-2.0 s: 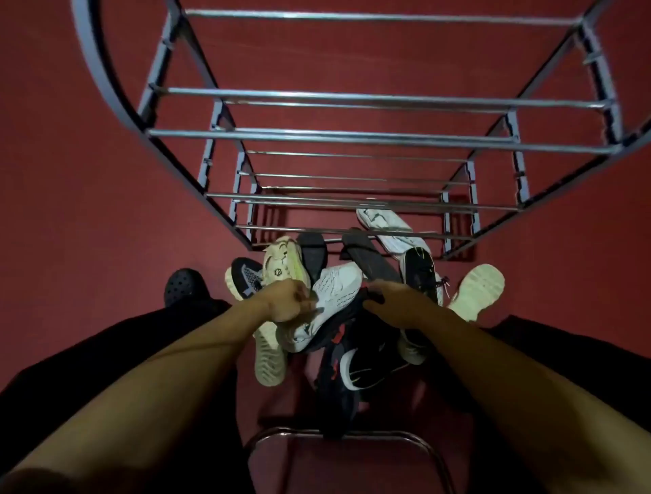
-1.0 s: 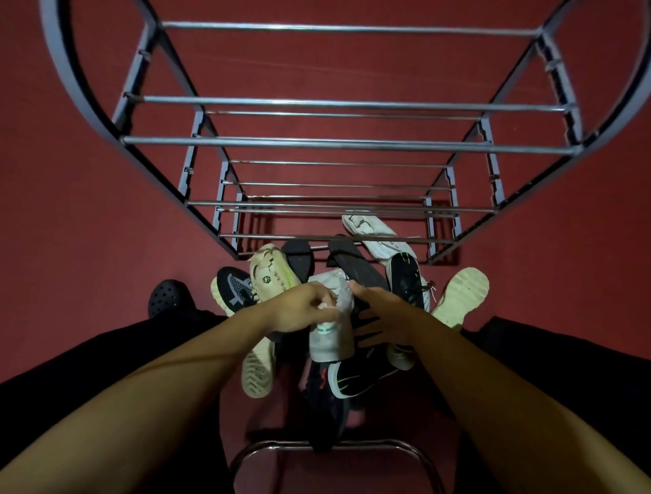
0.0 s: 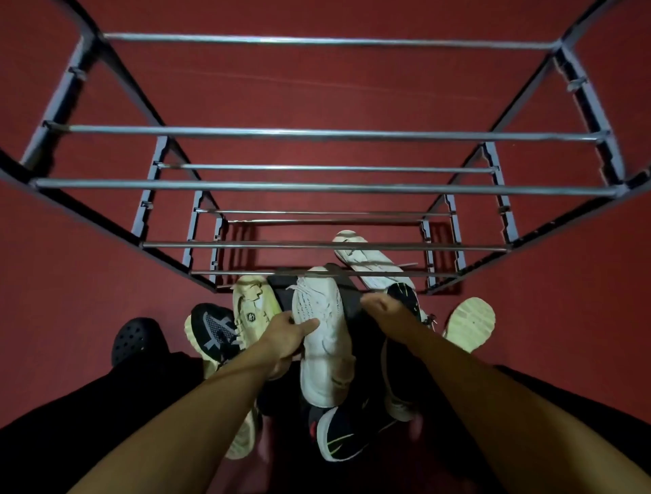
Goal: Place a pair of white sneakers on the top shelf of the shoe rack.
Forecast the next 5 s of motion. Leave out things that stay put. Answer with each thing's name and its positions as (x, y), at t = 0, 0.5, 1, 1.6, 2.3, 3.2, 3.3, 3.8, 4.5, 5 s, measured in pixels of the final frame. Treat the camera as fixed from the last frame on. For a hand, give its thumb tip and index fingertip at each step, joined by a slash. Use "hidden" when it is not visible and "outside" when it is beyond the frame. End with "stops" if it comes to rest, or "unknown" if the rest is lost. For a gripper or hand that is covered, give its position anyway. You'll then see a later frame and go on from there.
white sneaker with green heel tab: (323, 338) (314, 336) (303, 340) (294, 351) (266, 374) (286, 401) (281, 423) (255, 477) (303, 397) (244, 424)
white sneaker with DESIGN heel tab: (370, 263) (364, 259) (362, 263) (349, 279) (359, 319) (388, 467) (385, 492) outside outside (344, 485)
left hand: (319, 321)/(317, 323) (314, 309)/(316, 316) (305, 314)/(307, 319) (299, 326)/(293, 338) (275, 348)/(251, 363) (276, 382)/(284, 395) (274, 399)/(283, 420) (265, 473)/(249, 488) outside/(310, 329) (344, 453)/(269, 316)
right hand: (357, 301)/(358, 307) (360, 289)/(371, 282) (358, 296)/(375, 282) (385, 324)/(389, 307) (405, 327)/(405, 322) (423, 469)/(404, 309) outside/(399, 319) (392, 455)/(389, 396) (382, 420)/(390, 388) (399, 415)/(369, 360)

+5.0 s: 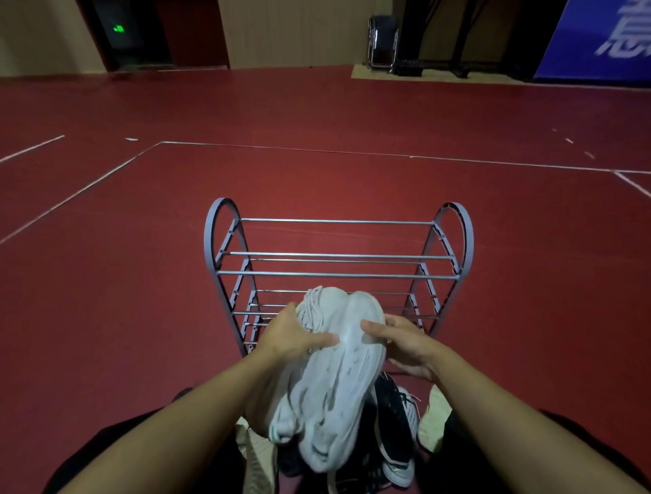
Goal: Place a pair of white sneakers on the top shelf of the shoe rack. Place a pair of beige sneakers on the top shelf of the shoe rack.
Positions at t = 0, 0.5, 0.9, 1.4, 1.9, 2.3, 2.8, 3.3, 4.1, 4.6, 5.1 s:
white sneaker with green heel tab: (303, 359) (295, 353) (284, 299) (266, 242) (259, 249) stops
white sneaker with DESIGN heel tab: (344, 379) (345, 351) (329, 288) (304, 245) (303, 254) stops
beige sneaker with lime accent and round logo: (285, 380) (285, 380) (285, 380) (285, 380) (285, 380) (285, 380) (286, 387) (289, 385) (341, 413) (367, 388) (369, 412)
left hand: (342, 340)/(313, 318) (327, 316)/(305, 309) (273, 280)/(262, 271) (254, 224)/(253, 218) (271, 247)/(273, 243) (294, 392)/(287, 382) (292, 402)/(283, 409) (290, 401)/(276, 403) (332, 371)/(335, 376) (361, 379)/(354, 380) (363, 403)/(360, 399)
right hand: (359, 327)/(351, 325) (348, 326)/(332, 326) (325, 258)/(345, 259) (314, 224)/(313, 226) (323, 244)/(322, 237) (340, 394)/(344, 375) (333, 410)/(336, 399) (333, 402)/(335, 388) (352, 402)/(357, 382) (378, 384)/(378, 391) (426, 419)/(443, 434)

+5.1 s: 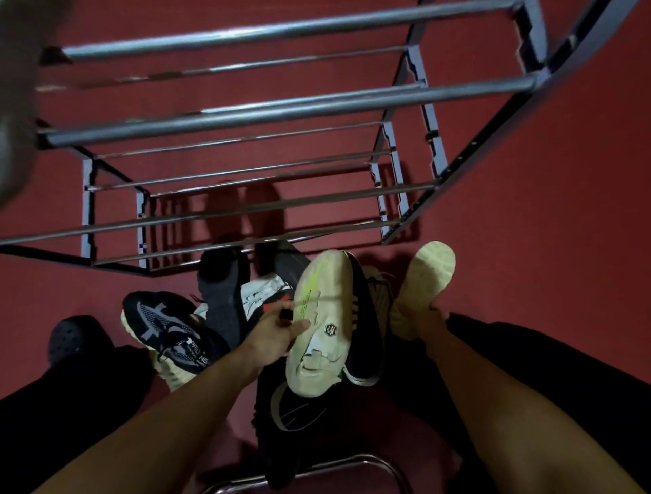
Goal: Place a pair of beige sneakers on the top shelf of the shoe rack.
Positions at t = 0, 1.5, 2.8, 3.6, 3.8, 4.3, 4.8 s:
beige sneaker with lime accent and round logo: (321, 322) (145, 352) (115, 374) (153, 356) (155, 347) (138, 369) (131, 447)
beige sneaker with lime accent: (175, 373) (175, 373) (227, 324) (260, 334) (245, 333) (221, 356) (255, 425)
beige and grey mesh sneaker: (422, 287) (365, 310) stops
left hand: (308, 322)/(305, 315) (123, 362)/(117, 358) (88, 378)/(85, 371) (126, 358)/(128, 349) (117, 350)/(131, 338) (80, 366)/(127, 368) outside/(45, 459)
right hand: (401, 307)/(422, 313) (219, 400)/(224, 383) (228, 352)/(238, 334) (266, 348)/(276, 348) (258, 342)/(259, 348) (244, 366)/(257, 333) (270, 424)/(296, 368)

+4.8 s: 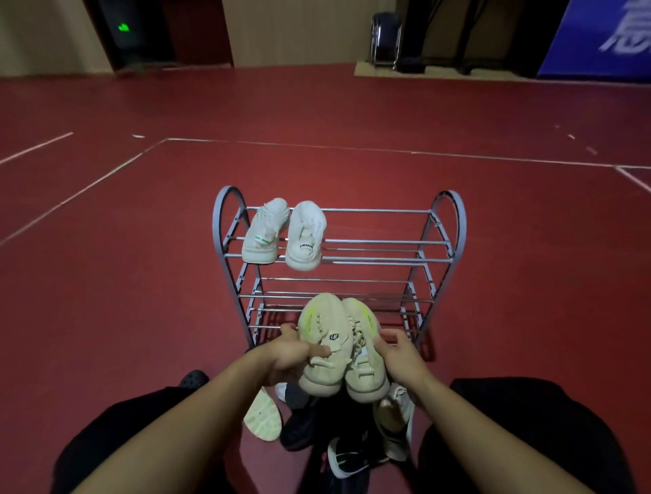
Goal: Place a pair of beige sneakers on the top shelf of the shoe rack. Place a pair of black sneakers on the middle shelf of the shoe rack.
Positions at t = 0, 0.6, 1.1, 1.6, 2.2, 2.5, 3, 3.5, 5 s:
beige sneaker with lime accent and round logo: (324, 343) (329, 295) (344, 306) (363, 235) (357, 217) (354, 244) stops
beige sneaker with lime accent: (363, 349) (361, 305) (382, 316) (405, 246) (396, 229) (396, 247) stops
black sneaker with green stripes and tag: (353, 455) (353, 455) (353, 455) (353, 455) (353, 455) (353, 455) (353, 455) (348, 450) (310, 406)
black sneaker with green stripes: (377, 376) (377, 376) (377, 376) (377, 376) (377, 376) (377, 376) (377, 376) (377, 376) (383, 395)
left hand: (334, 351)/(304, 336) (323, 305)/(322, 302) (343, 303)/(343, 315) (362, 242)/(349, 243) (350, 235)/(353, 234) (351, 260)/(352, 261) (306, 373)/(306, 377) (306, 390)/(305, 393) (314, 364)/(315, 368)
right hand: (374, 336)/(379, 332) (373, 299)/(374, 301) (389, 292)/(391, 289) (418, 238)/(424, 235) (414, 226)/(414, 225) (393, 252)/(392, 250) (354, 398)/(355, 381) (346, 440)/(344, 428) (381, 404)/(386, 406)

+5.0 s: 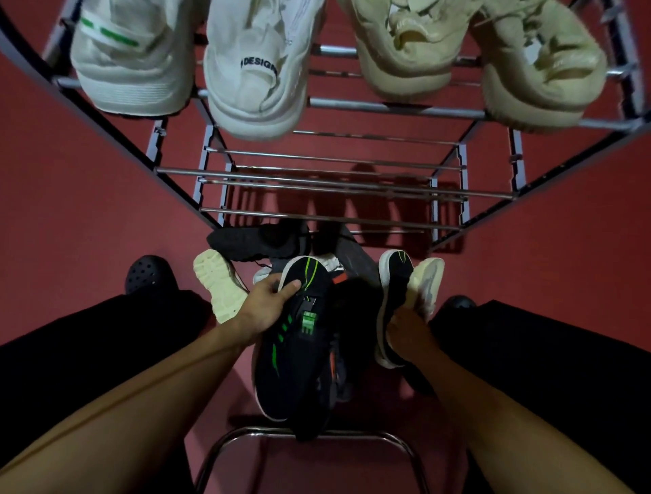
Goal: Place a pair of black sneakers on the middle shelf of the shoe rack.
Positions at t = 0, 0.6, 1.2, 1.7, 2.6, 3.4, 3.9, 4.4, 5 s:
black sneaker with green stripes and tag: (293, 336) (306, 326) (302, 322) (285, 325) (277, 323) (294, 366) (260, 281) (224, 189) (217, 159)
black sneaker with green stripes: (393, 304) (394, 295) (394, 298) (344, 307) (340, 303) (383, 309) (354, 239) (312, 179) (303, 168)
left hand: (299, 280)/(302, 283) (304, 274)/(308, 281) (299, 270)/(300, 275) (282, 270)/(284, 273) (270, 261)/(278, 260) (270, 345)/(288, 262) (242, 283)/(240, 219) (199, 161)/(205, 145) (250, 211)/(201, 134)
right hand: (390, 323)/(394, 321) (374, 319)/(392, 320) (388, 310)/(406, 306) (338, 315)/(346, 318) (351, 290)/(353, 290) (405, 324)/(394, 297) (372, 264)/(369, 243) (326, 171)/(335, 163) (289, 191)/(319, 145)

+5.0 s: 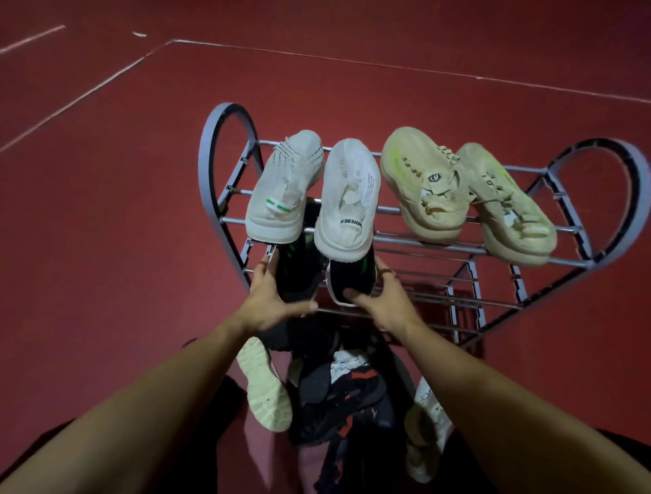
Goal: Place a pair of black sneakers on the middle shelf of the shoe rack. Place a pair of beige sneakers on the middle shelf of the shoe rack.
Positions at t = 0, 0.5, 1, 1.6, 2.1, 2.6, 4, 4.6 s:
beige and grey mesh sneaker: (427, 423) (427, 423) (427, 423) (427, 423) (427, 423) (427, 423) (427, 423) (447, 401)
beige and grey mesh sneaker: (264, 385) (264, 385) (264, 385) (261, 378) (263, 382) (267, 372) (348, 422) (361, 399)
left hand: (316, 305)/(284, 249) (310, 306)/(269, 249) (280, 399)/(253, 372) (279, 391)/(248, 392) (277, 367)/(240, 385) (266, 358)/(261, 367) (338, 419)/(325, 396) (368, 400)/(363, 405)
right hand: (345, 292)/(366, 261) (321, 297)/(361, 264) (334, 393)/(345, 359) (301, 395)/(311, 364) (286, 389)/(296, 361) (290, 376)/(304, 358) (412, 402)/(400, 410) (442, 410)/(439, 419)

